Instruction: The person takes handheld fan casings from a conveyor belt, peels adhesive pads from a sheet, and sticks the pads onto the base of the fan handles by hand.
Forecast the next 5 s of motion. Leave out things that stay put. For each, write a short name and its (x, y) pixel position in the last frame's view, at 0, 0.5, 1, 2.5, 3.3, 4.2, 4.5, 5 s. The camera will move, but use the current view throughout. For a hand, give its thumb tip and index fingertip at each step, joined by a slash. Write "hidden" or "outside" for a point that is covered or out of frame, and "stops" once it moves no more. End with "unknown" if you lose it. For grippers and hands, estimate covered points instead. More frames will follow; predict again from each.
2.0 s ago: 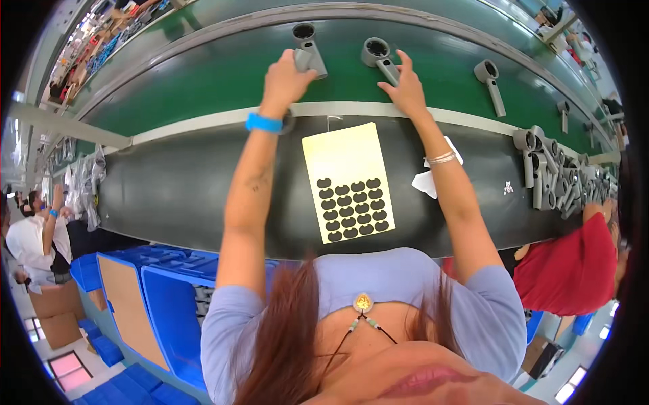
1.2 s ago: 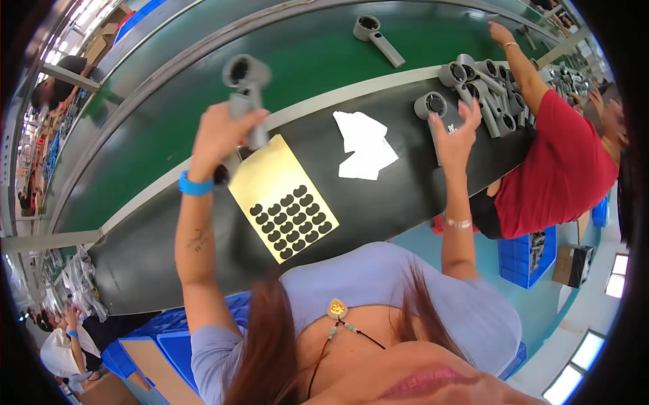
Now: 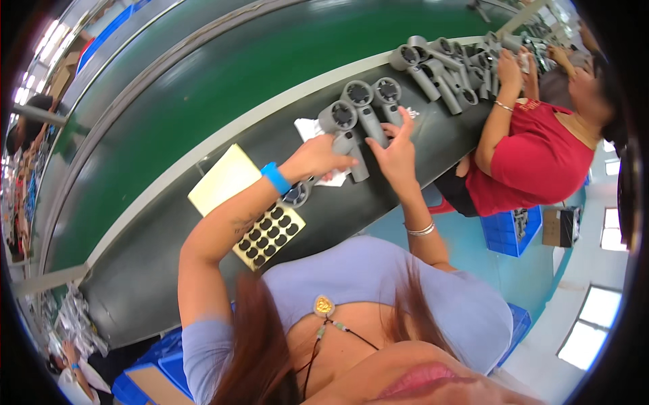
gray handheld fan casing: (304, 185) (237, 166) (154, 185) (155, 167) (219, 196) (224, 203) stops
black oval adhesive pad: hidden hidden hidden hidden (267, 171) (245, 213) stops
left hand: (356, 163)/(341, 157) (265, 164)/(261, 131) (145, 173)/(148, 146) (159, 167)/(147, 124) (237, 206)/(226, 184) (252, 223)/(239, 196) stops
right hand: (369, 139)/(402, 109) (330, 156)/(348, 126) (453, 107)/(474, 109) (280, 143)/(281, 138) (275, 166)/(272, 155) (255, 203)/(255, 180) (255, 206)/(255, 182) (255, 210)/(255, 183)

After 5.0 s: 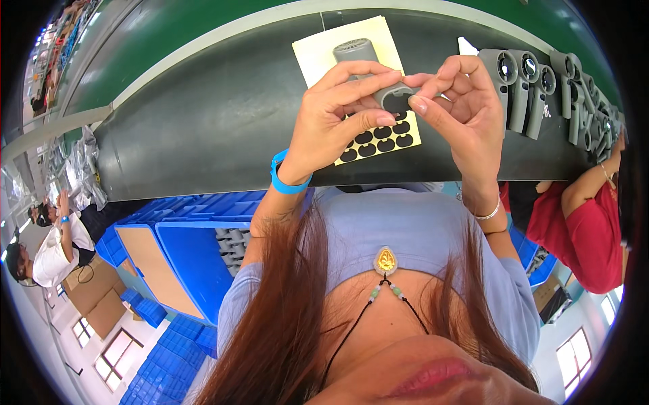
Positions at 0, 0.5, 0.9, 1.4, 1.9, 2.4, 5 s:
gray handheld fan casing: (369, 71) (373, 72) (381, 72) (408, 74) (394, 73) (359, 49) outside
black oval adhesive pad: (396, 102) (397, 103) (400, 104) (397, 102) (349, 89) (317, 96) hidden
left hand: (390, 119)/(397, 77) (390, 117)/(396, 79) (394, 118)/(400, 81) (379, 116)/(390, 82) (342, 90)/(359, 65) (336, 96)/(336, 83) (329, 91)/(329, 73)
right hand: (418, 101)/(436, 73) (416, 100)/(437, 72) (417, 100)/(440, 74) (410, 108)/(435, 79) (431, 119)/(438, 111) (431, 113)/(434, 111) unknown

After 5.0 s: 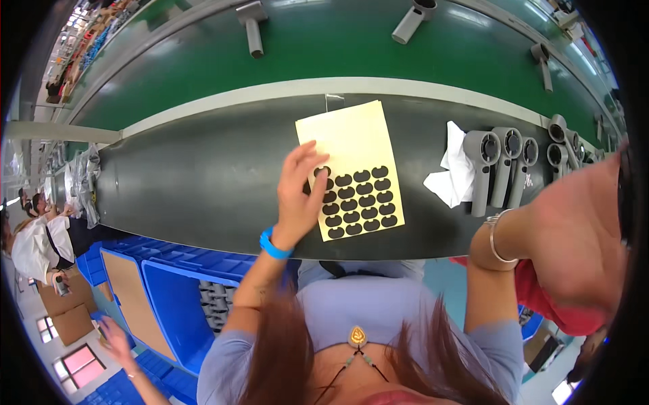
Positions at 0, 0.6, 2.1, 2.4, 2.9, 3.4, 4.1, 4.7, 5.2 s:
gray handheld fan casing: (414, 18) (402, 8) (348, 191) (351, 198) (356, 202) (362, 200) (376, 203) (347, 28) (330, 9)
black oval adhesive pad: (322, 172) (322, 172) (392, 218) (374, 218) (373, 219) (375, 218) (383, 221) (340, 64) hidden
left hand: (324, 170)/(326, 153) (394, 20)/outside (352, 205)/(367, 179) (367, 222)/(374, 188) (367, 227)/(375, 193) (367, 224)/(376, 193) (373, 226)/(384, 200) (350, 70)/(352, 56) (339, 81)/(346, 68)

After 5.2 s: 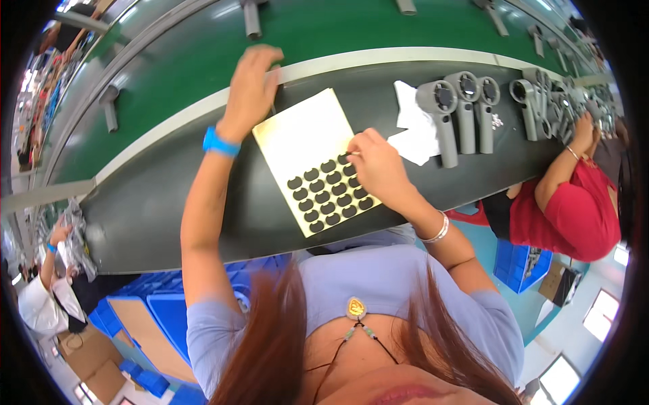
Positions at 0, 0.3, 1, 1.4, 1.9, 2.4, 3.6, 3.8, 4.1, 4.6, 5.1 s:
gray handheld fan casing: (406, 6) (406, 6) outside (294, 47) (259, 189) (280, 179) (298, 179) (302, 177) (306, 172) (310, 164) (316, 159)
black oval adhesive pad: (345, 159) (362, 158) (405, 157) (394, 164) (381, 161) (346, 169) (345, 175) (346, 175) stops
left hand: (277, 73)/(280, 58) (330, 143)/(336, 125) (382, 9)/(394, 8) (349, 57)/(329, 29) (333, 168)/(335, 139) (337, 178)/(339, 142) (339, 182)/(341, 148) (340, 182)/(343, 148) stops
right hand: (353, 154)/(355, 150) (353, 157)/(355, 153) (403, 162)/(406, 159) (407, 159)/(410, 155) (395, 157)/(411, 131) (365, 164)/(376, 141) (364, 169)/(376, 148) (363, 171)/(377, 150) (362, 172)/(377, 150) (361, 170)/(375, 149) (365, 164)/(378, 139)

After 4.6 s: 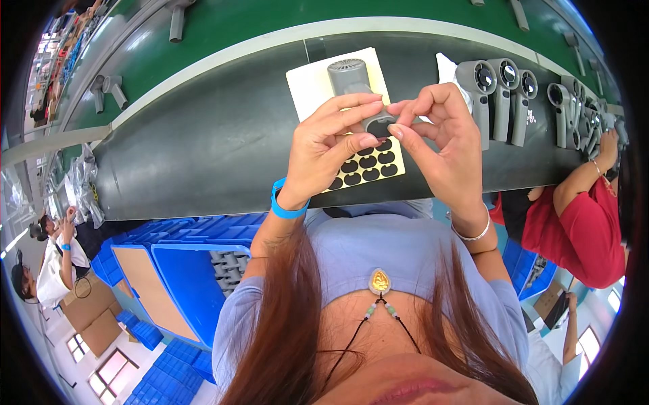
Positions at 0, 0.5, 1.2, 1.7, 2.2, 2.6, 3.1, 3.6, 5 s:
gray handheld fan casing: (357, 90) (361, 90) outside outside stops
gray handheld fan casing: outside outside outside outside outside (470, 53) (366, 105) (370, 105) (368, 113)
black oval adhesive pad: (358, 124) (358, 124) (358, 124) (358, 124) (369, 116) (441, 116) (386, 139) (388, 138) (393, 138)
left hand: (370, 136)/(379, 104) (375, 137)/(384, 107) outside outside outside (353, 86)/(357, 43) (379, 148)/(384, 108) (381, 146)/(388, 111) (382, 144)/(393, 115)
right hand: (396, 129)/(414, 109) (400, 124)/(418, 100) (385, 116)/(385, 107) (362, 128)/(364, 123) (377, 117)/(379, 112) (441, 119)/(454, 101) (405, 140)/(422, 112) (406, 141)/(425, 116) (414, 141)/(430, 113)

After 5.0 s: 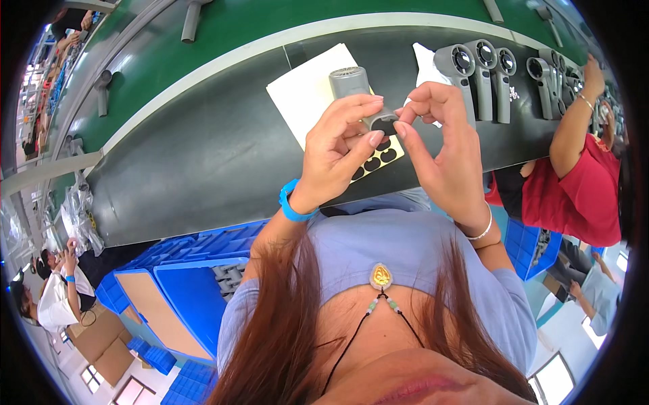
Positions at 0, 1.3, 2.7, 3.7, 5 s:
gray handheld fan casing: (359, 96) outside (173, 24) stops
gray handheld fan casing: outside outside outside outside (313, 85)
black oval adhesive pad: (331, 126) (331, 126) (331, 126) (331, 126) (381, 111)
left hand: (373, 135)/(381, 105) outside (335, 131)/(313, 92) (343, 153)/(321, 95) (312, 107)/(321, 74)
right hand: (404, 127)/(416, 98) (352, 126)/(356, 120) unknown

